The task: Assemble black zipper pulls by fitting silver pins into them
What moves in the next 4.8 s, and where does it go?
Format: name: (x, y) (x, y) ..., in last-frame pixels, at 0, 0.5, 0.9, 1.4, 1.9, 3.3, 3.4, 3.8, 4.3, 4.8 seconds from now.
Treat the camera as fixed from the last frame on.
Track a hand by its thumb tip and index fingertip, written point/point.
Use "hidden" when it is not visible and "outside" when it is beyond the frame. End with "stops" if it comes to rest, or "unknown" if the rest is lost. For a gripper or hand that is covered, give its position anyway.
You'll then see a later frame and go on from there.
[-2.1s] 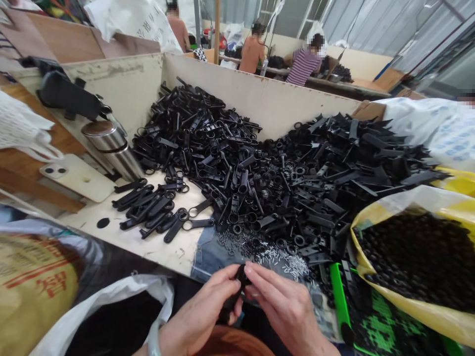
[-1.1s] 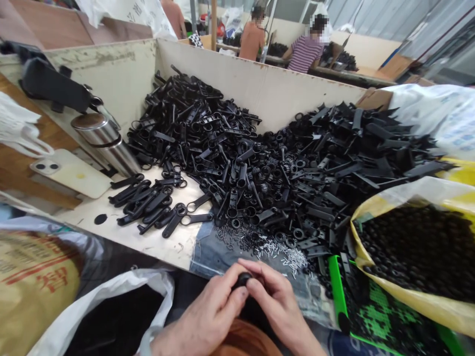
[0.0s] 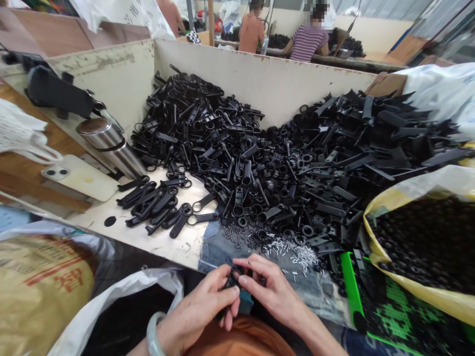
black zipper pull with ring end: (230, 284) (235, 251) (230, 252) (219, 252) (226, 267) (211, 263) (211, 262) (215, 262) (221, 265) (225, 266)
small silver pin: hidden hidden (249, 243) (244, 250) (238, 258) (247, 247) (245, 249) (244, 251) (240, 260) (244, 268)
left hand: (241, 285)/(238, 272) (232, 250)/(239, 251) (224, 252)/(231, 257) (229, 249)/(229, 254) (228, 261)/(235, 260) (230, 258)/(228, 265) (230, 257)/(227, 265) (234, 256)/(227, 266) (241, 257)/(237, 266) (244, 263)/(240, 270)
right hand: (239, 278)/(230, 263) (266, 256)/(262, 260) (253, 245)/(250, 250) (250, 251)/(246, 256) (237, 252)/(239, 265) (248, 245)/(245, 251) (247, 247)/(245, 252) (247, 249)/(244, 256) (243, 255)/(240, 262) (245, 263)/(245, 269)

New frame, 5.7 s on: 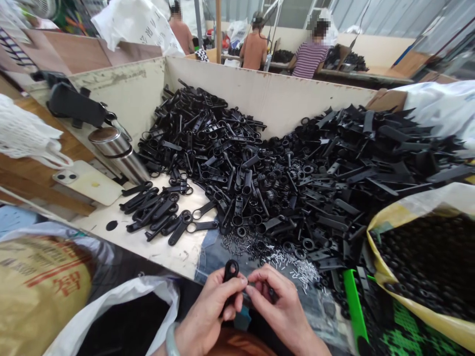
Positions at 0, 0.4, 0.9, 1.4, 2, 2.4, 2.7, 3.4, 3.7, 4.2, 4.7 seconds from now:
black zipper pull with ring end: (230, 279) (234, 279) (232, 281) (234, 278) (234, 274) (230, 266) (224, 251) (207, 253) (203, 252) (218, 251) (223, 258)
left hand: (248, 275)/(244, 280) (250, 275)/(246, 279) (244, 291)/(236, 267) (244, 291)/(246, 271) (243, 285)/(240, 261) (240, 274)/(239, 257) (223, 261)/(226, 240) (219, 253)/(216, 244) (214, 253)/(214, 246) (201, 263)/(221, 241) (218, 258)/(227, 257)
right hand: (248, 284)/(247, 287) (253, 282)/(249, 282) (246, 284)/(242, 283) (246, 280)/(237, 277) (244, 275)/(236, 276) (241, 271)/(239, 272) (250, 267)/(246, 274) (246, 260)/(240, 265) (231, 257)/(227, 262) (248, 264)/(243, 267) (251, 268)/(245, 270)

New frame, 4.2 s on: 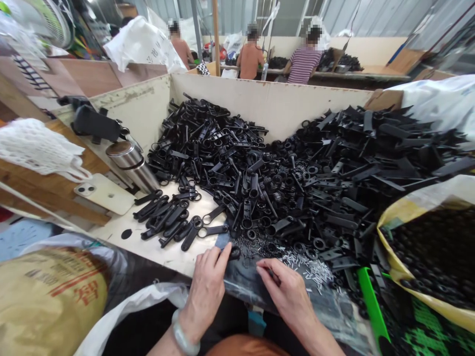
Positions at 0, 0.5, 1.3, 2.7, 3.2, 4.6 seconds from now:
black zipper pull with ring end: (231, 254) (236, 261) (246, 283) (243, 277) (247, 275) (261, 276)
small silver pin: hidden hidden (264, 291) (264, 281) (267, 277) hidden
left hand: (215, 267)/(233, 244) (231, 262)/(240, 259) (267, 284)/(258, 291) (264, 275)/(260, 286) (269, 275)/(257, 282) (266, 292)/(263, 267)
right hand: (261, 266)/(256, 269) (265, 270)/(259, 271) (269, 292)/(264, 294) (270, 277)/(264, 286) (272, 279)/(265, 282) (271, 275)/(270, 279)

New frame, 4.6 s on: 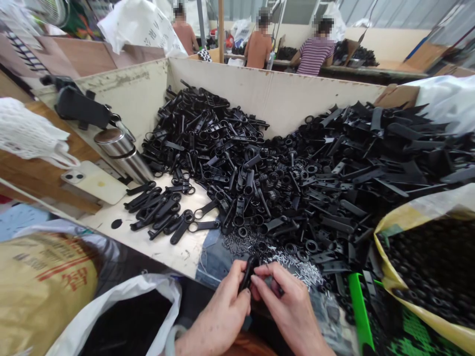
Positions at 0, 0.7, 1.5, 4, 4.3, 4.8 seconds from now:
black zipper pull with ring end: (247, 276) (241, 273) (235, 276) hidden (235, 258) (222, 258)
flat black plastic cover piece: hidden hidden hidden (319, 212) (335, 212) (246, 263)
left hand: (251, 292)/(250, 266) (250, 272)/(249, 277) (246, 270)/(246, 272) unknown
right hand: (257, 275)/(255, 279) (260, 281)/(247, 271) (263, 290)/(246, 279) (314, 214)/(310, 209) (337, 209)/(330, 211) (254, 263)/(252, 261)

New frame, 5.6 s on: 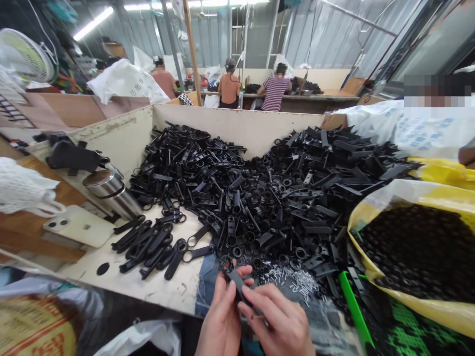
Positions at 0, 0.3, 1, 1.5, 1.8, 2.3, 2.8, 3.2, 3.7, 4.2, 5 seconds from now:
black zipper pull with ring end: (235, 281) (235, 277) (253, 303) (244, 314) (244, 311) (254, 308) (247, 302) (244, 309) (244, 309) (176, 260) (179, 251)
black zipper pull with ring end: (199, 253) (199, 253) (199, 253) (199, 253) (199, 253) (199, 253) (199, 253) (199, 253) (199, 253) (199, 253) (237, 285)
flat black plastic cover piece: (241, 288) (241, 282) (252, 309) (237, 323) (236, 321) (250, 315) (242, 308) (237, 316) (237, 315) (175, 264) (177, 257)
left hand: (231, 278)/(239, 268) (236, 278)/(240, 265) (258, 311)/(259, 297) (255, 321)/(259, 307) (249, 311)/(255, 325) (248, 324)/(253, 331) (245, 313)/(253, 310) (248, 317)/(249, 287) (251, 324)/(250, 288) (179, 268)/(179, 251) (209, 276)/(209, 270)
right hand: (247, 304)/(239, 293) (249, 303)/(238, 293) (251, 304)/(248, 284) (243, 308)/(240, 302) (244, 300)/(244, 304) (255, 293)/(255, 297) (248, 300)/(241, 289) (243, 309)/(244, 315) (242, 305)/(247, 318) (211, 265)/(210, 256) (241, 298)/(244, 303)

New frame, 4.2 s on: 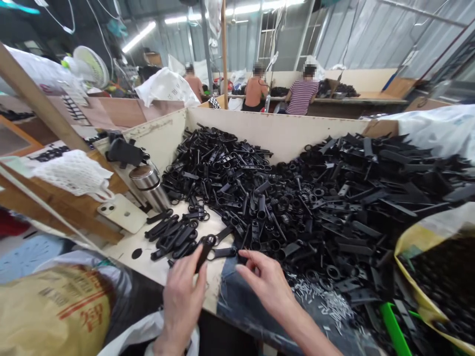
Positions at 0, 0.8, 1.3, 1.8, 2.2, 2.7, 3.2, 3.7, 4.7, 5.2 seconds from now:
black zipper pull with ring end: (223, 253) (262, 291) (261, 299) (272, 317) (274, 323) (275, 320) (281, 320) (280, 328) (274, 322) (259, 318)
small black plastic ring: hidden hidden (285, 271) (291, 295) (282, 308) (281, 311) (285, 315) (285, 322) (276, 320) (264, 308)
left hand: (206, 264)/(206, 247) (235, 277)/(234, 271) (265, 282)/(268, 280) (279, 299)/(281, 295) (285, 313)/(290, 318) (289, 322)/(291, 323) (288, 328)/(291, 321) (287, 333)/(278, 313) (269, 332)/(278, 314) (272, 330)/(269, 311)
right hand: (237, 266)/(235, 257) (267, 306)/(270, 312) (279, 276)/(280, 267) (300, 291)/(284, 284) (290, 304)/(274, 294) (294, 312)/(278, 297) (299, 326)/(286, 302) (302, 326)/(286, 319) (280, 314)/(270, 302) (270, 300)/(258, 296)

